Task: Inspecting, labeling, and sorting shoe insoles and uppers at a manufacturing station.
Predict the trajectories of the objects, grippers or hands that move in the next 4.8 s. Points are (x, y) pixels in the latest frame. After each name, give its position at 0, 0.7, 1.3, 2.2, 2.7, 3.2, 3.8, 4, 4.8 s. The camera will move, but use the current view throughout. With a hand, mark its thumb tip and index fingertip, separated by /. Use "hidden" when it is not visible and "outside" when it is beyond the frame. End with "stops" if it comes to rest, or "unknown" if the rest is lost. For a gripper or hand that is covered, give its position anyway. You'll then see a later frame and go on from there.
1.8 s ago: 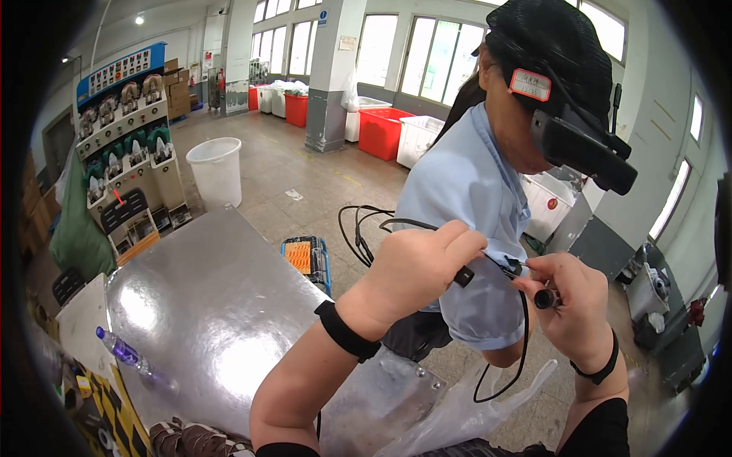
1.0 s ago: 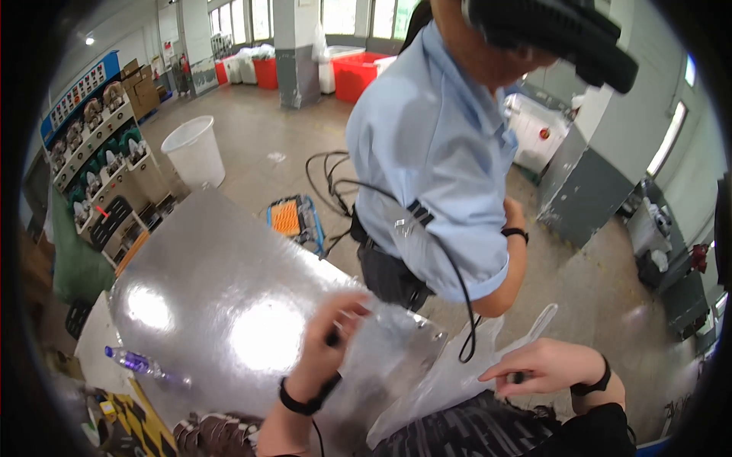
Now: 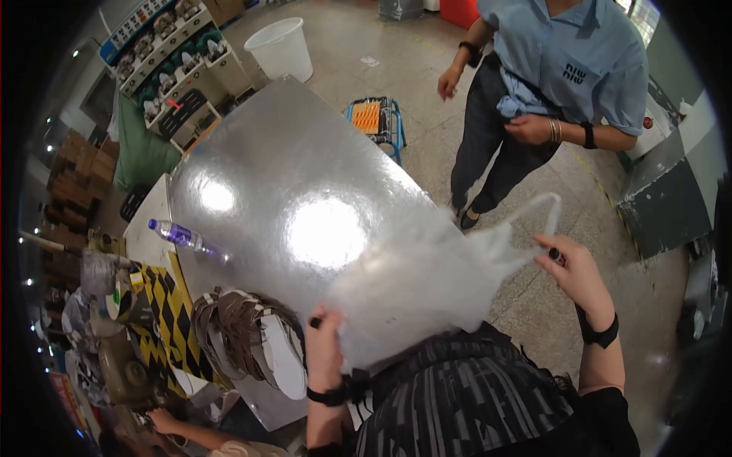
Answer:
translucent white plastic bag with insoles: (417, 280) (382, 241) (326, 237) (406, 296) (400, 296) (384, 286) (421, 210) (416, 234) (425, 257)
left hand: (335, 313)/(338, 304) (321, 276)/(321, 268) (269, 246)/(270, 238) (368, 365)/(376, 359) (376, 356)/(376, 336) (354, 352)/(353, 335) (418, 342)/(430, 318) (435, 319)/(452, 298) (339, 320)/(350, 306)
right hand: (538, 262)/(538, 238) (434, 248)/(429, 213) (380, 204)/(380, 190) (508, 291)/(498, 284) (459, 307)/(457, 277) (427, 275)/(437, 251) (432, 289)/(424, 274) (415, 296)/(409, 288) (426, 302)/(428, 297)

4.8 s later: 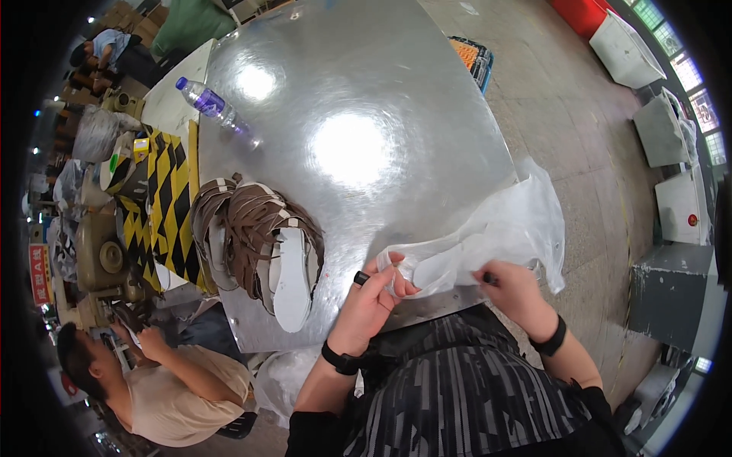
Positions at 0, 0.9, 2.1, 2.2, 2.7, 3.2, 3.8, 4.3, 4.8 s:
translucent white plastic bag with insoles: (503, 234) (495, 277) (418, 404) (412, 408) hidden hidden (430, 428) (420, 451) (412, 455)
left hand: (384, 267)/(399, 252) (357, 313)/(377, 264) (395, 455)/(402, 449) outside outside (418, 435)/(417, 423) (403, 449)/(387, 433) outside/(389, 454) outside/(384, 454)
right hand: (481, 281)/(484, 277) (531, 293)/(528, 267) (487, 355)/(491, 343) (471, 357)/(473, 346) (433, 353)/(430, 344) (423, 413)/(438, 398) (417, 438)/(406, 433) unknown

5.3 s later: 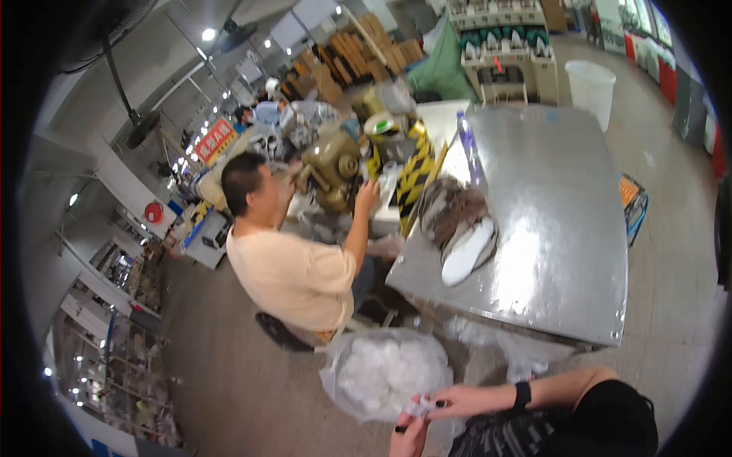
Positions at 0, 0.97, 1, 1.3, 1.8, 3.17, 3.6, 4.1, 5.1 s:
translucent white plastic bag with insoles: (444, 423) (447, 432) (447, 431) (447, 444) (443, 430) (426, 434) (429, 434) (447, 435) (489, 403)
left hand: (418, 423)/(418, 406) (428, 416)/(433, 425) (433, 417)/(437, 426) (447, 423)/(444, 416) (431, 439)/(428, 432) (400, 434)/(398, 422) (415, 430)/(420, 426) (440, 439)/(444, 437) (473, 400)/(469, 394)
right hand: (429, 419)/(431, 410) (432, 413)/(431, 406) (432, 412)/(429, 405) (438, 435)/(415, 428) (441, 437)/(437, 431) (421, 443)/(419, 438) (423, 416)/(423, 414) (426, 421)/(417, 418) (472, 394)/(450, 388)

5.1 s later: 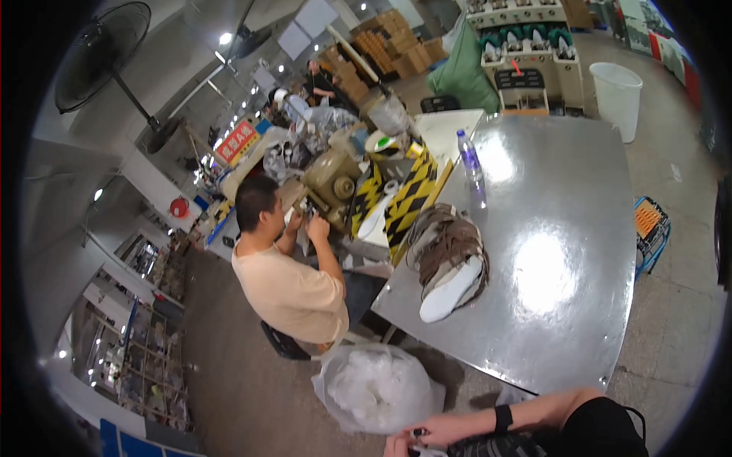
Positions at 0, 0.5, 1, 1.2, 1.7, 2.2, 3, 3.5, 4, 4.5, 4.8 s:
translucent white plastic bag with insoles: (430, 451) (430, 456) (445, 438) (460, 431) (446, 432) (553, 255) (595, 411) stops
left hand: (417, 444)/(413, 439) (433, 454)/(427, 440) (410, 430)/(426, 439) (436, 431)/(442, 438) (381, 432)/(401, 426) (424, 415)/(428, 402) (430, 311)/(435, 309) (448, 262)/(450, 240) (452, 281)/(456, 279) (478, 342)/(481, 342) (469, 326)/(473, 327)
right hand: (416, 439)/(400, 429) (436, 432)/(429, 428) (460, 429)/(445, 429) (463, 432)/(431, 434) (467, 440)/(454, 428) (598, 225)/(595, 226) (553, 294)/(554, 288) (618, 379)/(621, 386) (586, 358)/(587, 359) (564, 357)/(561, 358) (544, 354)/(543, 355)

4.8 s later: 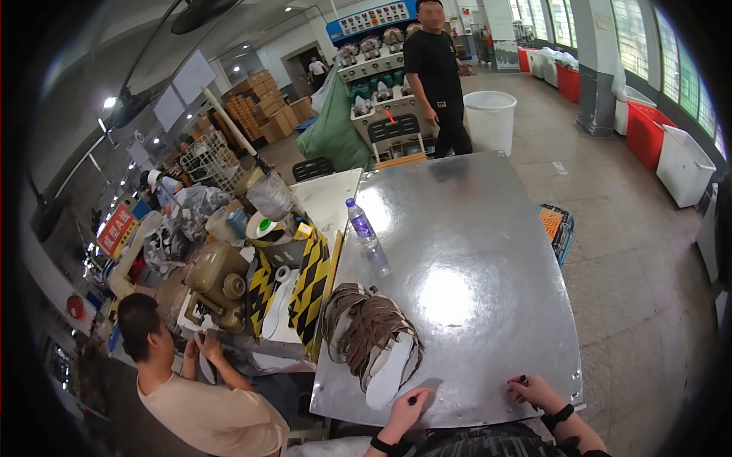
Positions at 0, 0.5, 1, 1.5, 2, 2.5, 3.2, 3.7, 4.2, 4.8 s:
translucent white plastic bag with insoles: (578, 394) (578, 394) (578, 394) (578, 394) (578, 394) (578, 394) (579, 386) (615, 321) (491, 370) (479, 386)
left hand: (428, 394)/(430, 393) (425, 389)/(428, 388) (441, 410)/(443, 404) (456, 400)/(460, 398) (540, 333)/(543, 325) (545, 333)/(541, 320) (547, 335)/(541, 320) (529, 317)/(522, 309) (436, 395)/(435, 381) (420, 426)/(420, 409)
right hand: (512, 384)/(509, 385) (501, 392)/(499, 392) (502, 399)/(500, 398) (522, 415)/(520, 414) (550, 450)/(544, 452) (552, 425)/(555, 421) (558, 413)/(557, 414) (554, 391)/(558, 376) (508, 441)/(499, 429) (516, 412)/(508, 390)

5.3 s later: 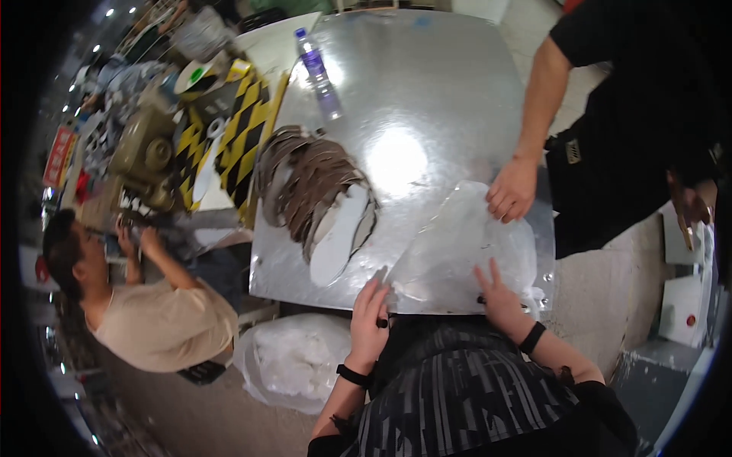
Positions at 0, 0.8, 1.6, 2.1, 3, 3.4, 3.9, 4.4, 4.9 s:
translucent white plastic bag with insoles: (463, 251) (470, 258) (470, 258) (470, 258) (468, 255) (455, 240) (459, 235) stops
left hand: (383, 310)/(387, 287) (420, 303)/(433, 294) (416, 300)/(424, 294) (417, 299)/(425, 292) (445, 302)/(454, 277) (433, 255)/(433, 235) (427, 262)/(430, 239) stops
right hand: (491, 299)/(482, 267) (488, 321)/(478, 305) (486, 320)/(477, 304) (486, 320)/(477, 303) (507, 308)/(498, 287) (443, 300)/(445, 275) (461, 289)/(451, 260) stops

